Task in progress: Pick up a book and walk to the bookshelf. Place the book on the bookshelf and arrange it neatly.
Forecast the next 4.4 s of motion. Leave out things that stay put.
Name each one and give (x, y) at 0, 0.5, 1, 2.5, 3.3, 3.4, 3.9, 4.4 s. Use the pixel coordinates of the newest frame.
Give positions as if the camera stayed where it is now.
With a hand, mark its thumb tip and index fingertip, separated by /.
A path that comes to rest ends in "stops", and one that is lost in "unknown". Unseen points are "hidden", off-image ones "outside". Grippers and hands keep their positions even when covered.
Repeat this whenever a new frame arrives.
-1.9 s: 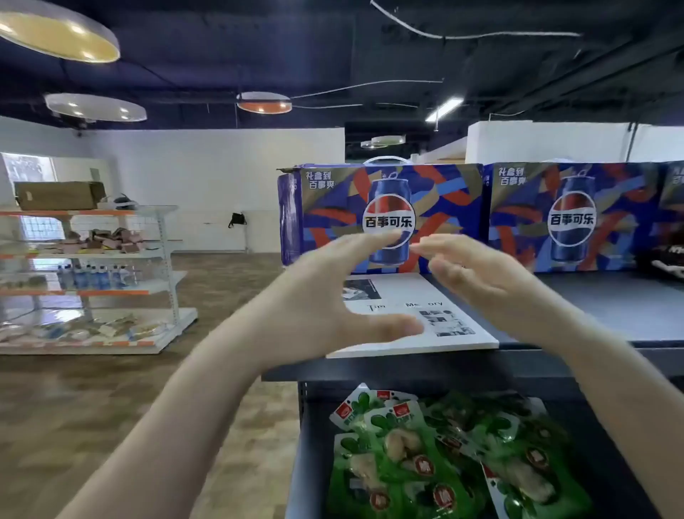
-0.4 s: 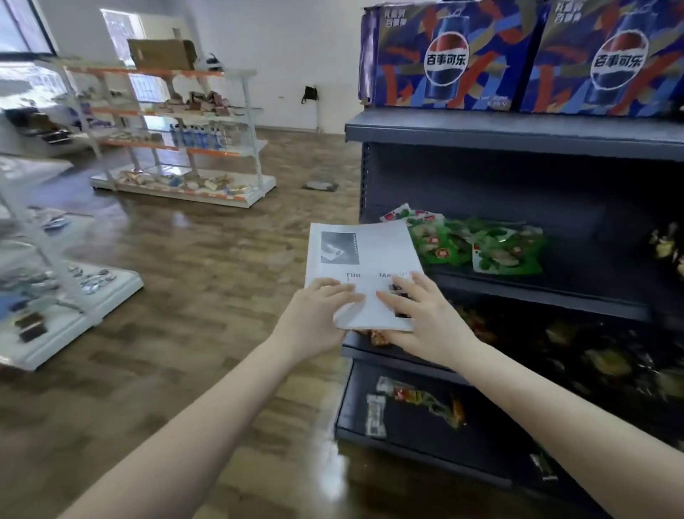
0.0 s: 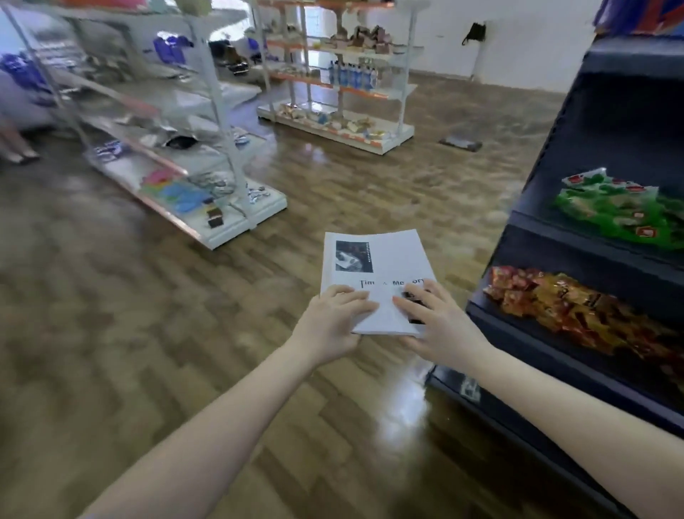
white Time Memory book with two photos: (379, 280) (34, 377) outside hidden hidden hidden hidden hidden
left hand: (355, 331)/(374, 311) (10, 448)/(33, 404) outside unknown
right hand: (397, 337)/(398, 306) (65, 434)/(85, 392) outside unknown

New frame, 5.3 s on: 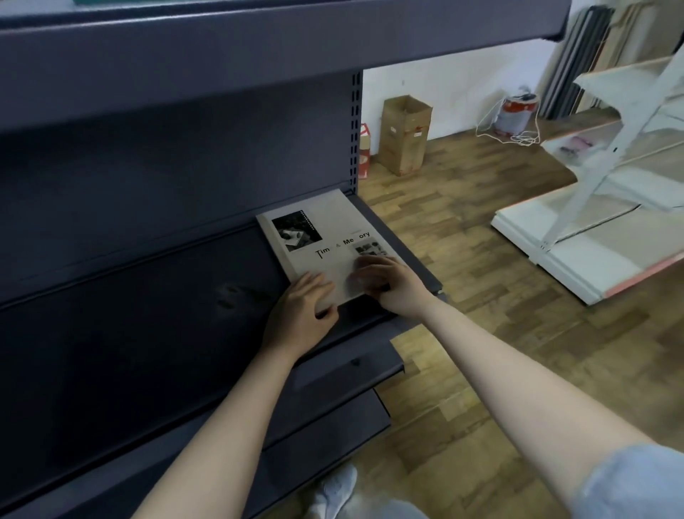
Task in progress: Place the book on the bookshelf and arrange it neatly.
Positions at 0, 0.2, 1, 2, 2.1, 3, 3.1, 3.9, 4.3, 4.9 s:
white Time Memory book with two photos: (329, 246) (328, 244) (346, 247) stops
pale blue-spined book with small pictures: outside outside outside outside outside outside outside outside outside (3, 318)
left hand: (330, 305)/(331, 281) (330, 305)/(329, 280) (58, 381)/(65, 346) unknown
right hand: (367, 289)/(352, 278) (365, 284)/(348, 275) (85, 338)/(82, 301) outside outside outside outside outside outside (135, 346)/(28, 344)

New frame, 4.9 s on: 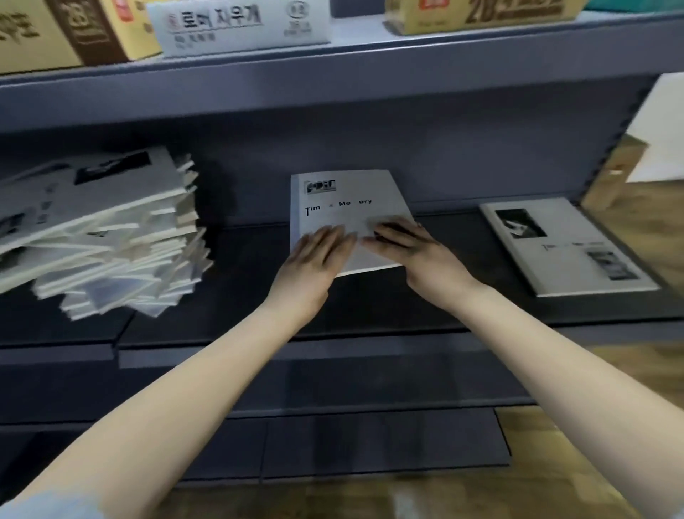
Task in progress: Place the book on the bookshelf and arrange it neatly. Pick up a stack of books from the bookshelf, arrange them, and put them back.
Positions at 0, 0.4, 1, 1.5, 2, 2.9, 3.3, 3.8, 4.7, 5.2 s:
pale blue-spined book with small pictures: (351, 219) (519, 230) (611, 252) (599, 225) (602, 223) (615, 230) stops
white Time Memory book with two photos: (80, 195) (80, 195) (80, 195) (80, 195) (80, 195) (80, 195) (80, 195) (80, 195) (141, 196) (160, 220)
left hand: (302, 280)/(343, 237) (448, 266)/(500, 232) (591, 322)/(573, 279) (584, 286)/(566, 255) (575, 287)/(553, 263) (566, 282)/(555, 250) (392, 254)/(396, 228) (146, 305)/(153, 282) (15, 297)/outside (52, 307)/(56, 259)
right hand: (423, 262)/(370, 238) (569, 290)/(514, 257) (591, 320)/(587, 285) (588, 292)/(583, 258) (594, 288)/(587, 262) (587, 290)/(582, 257) (434, 252)/(424, 229) (186, 258)/(172, 246) (110, 237)/(103, 212) (197, 247)/(158, 209)

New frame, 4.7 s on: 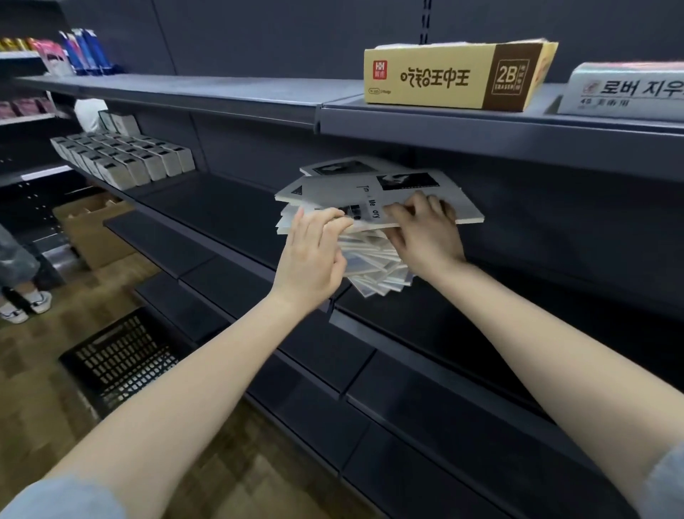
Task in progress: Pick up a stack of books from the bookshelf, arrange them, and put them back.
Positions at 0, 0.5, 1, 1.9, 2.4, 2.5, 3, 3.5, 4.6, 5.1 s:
white Time Memory book with two photos: (387, 199) (392, 222) (413, 224) (657, 320) outside outside outside outside outside outside
left hand: (331, 248)/(342, 216) (339, 263)/(360, 232) (425, 283)/(412, 265) (593, 364)/(674, 350) outside outside outside outside outside outside
right hand: (390, 229)/(392, 208) (443, 262)/(430, 220) (475, 278)/(444, 230) outside outside outside outside outside outside outside

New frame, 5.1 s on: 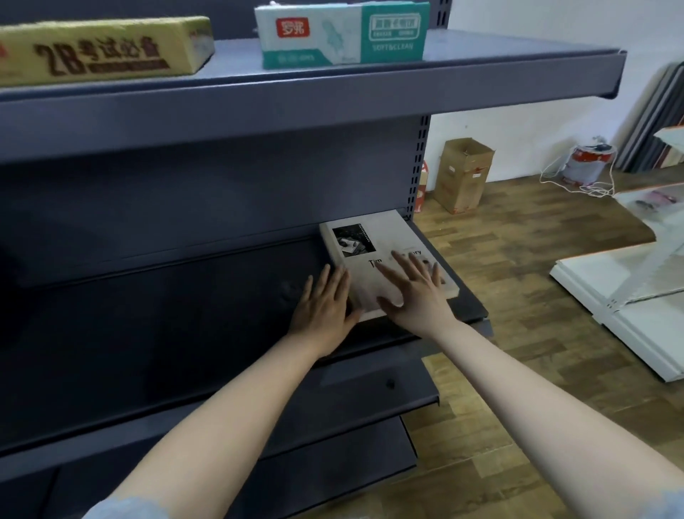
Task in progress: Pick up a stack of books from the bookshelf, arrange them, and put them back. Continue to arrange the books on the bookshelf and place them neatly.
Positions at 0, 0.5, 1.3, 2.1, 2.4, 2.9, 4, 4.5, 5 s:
Time Memory book with large landscape photo: outside outside outside outside outside outside outside (207, 283) (348, 294)
left hand: (362, 302)/(346, 264) (76, 299)/(76, 267) outside outside outside outside outside/(14, 353) (179, 337)/(210, 294) (312, 324)/(348, 294)
right hand: (379, 295)/(377, 257) (126, 296)/(118, 261) outside outside outside outside (135, 337)/(64, 318) (273, 322)/(257, 312) (400, 354)/(375, 321)

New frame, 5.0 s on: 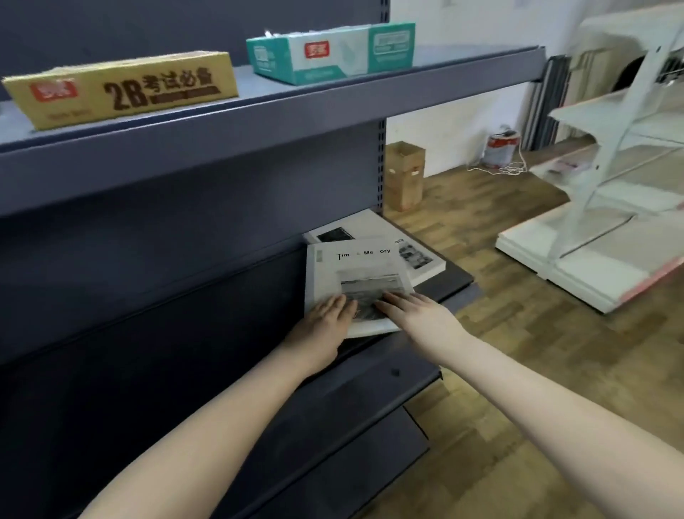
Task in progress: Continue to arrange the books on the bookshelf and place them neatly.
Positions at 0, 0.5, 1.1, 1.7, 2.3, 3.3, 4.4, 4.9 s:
Time Memory book with large landscape photo: (358, 285) (383, 255) (376, 246) (377, 244) (381, 246) hidden hidden hidden
left hand: (329, 322)/(355, 286) (401, 302)/(380, 265) (393, 294)/(379, 286) (389, 292)/(380, 281) (331, 311)/(308, 276) outside outside outside
right hand: (413, 328)/(382, 306) (404, 299)/(398, 273) (415, 279)/(406, 271) (415, 277)/(406, 264) (356, 293)/(341, 282) outside outside outside

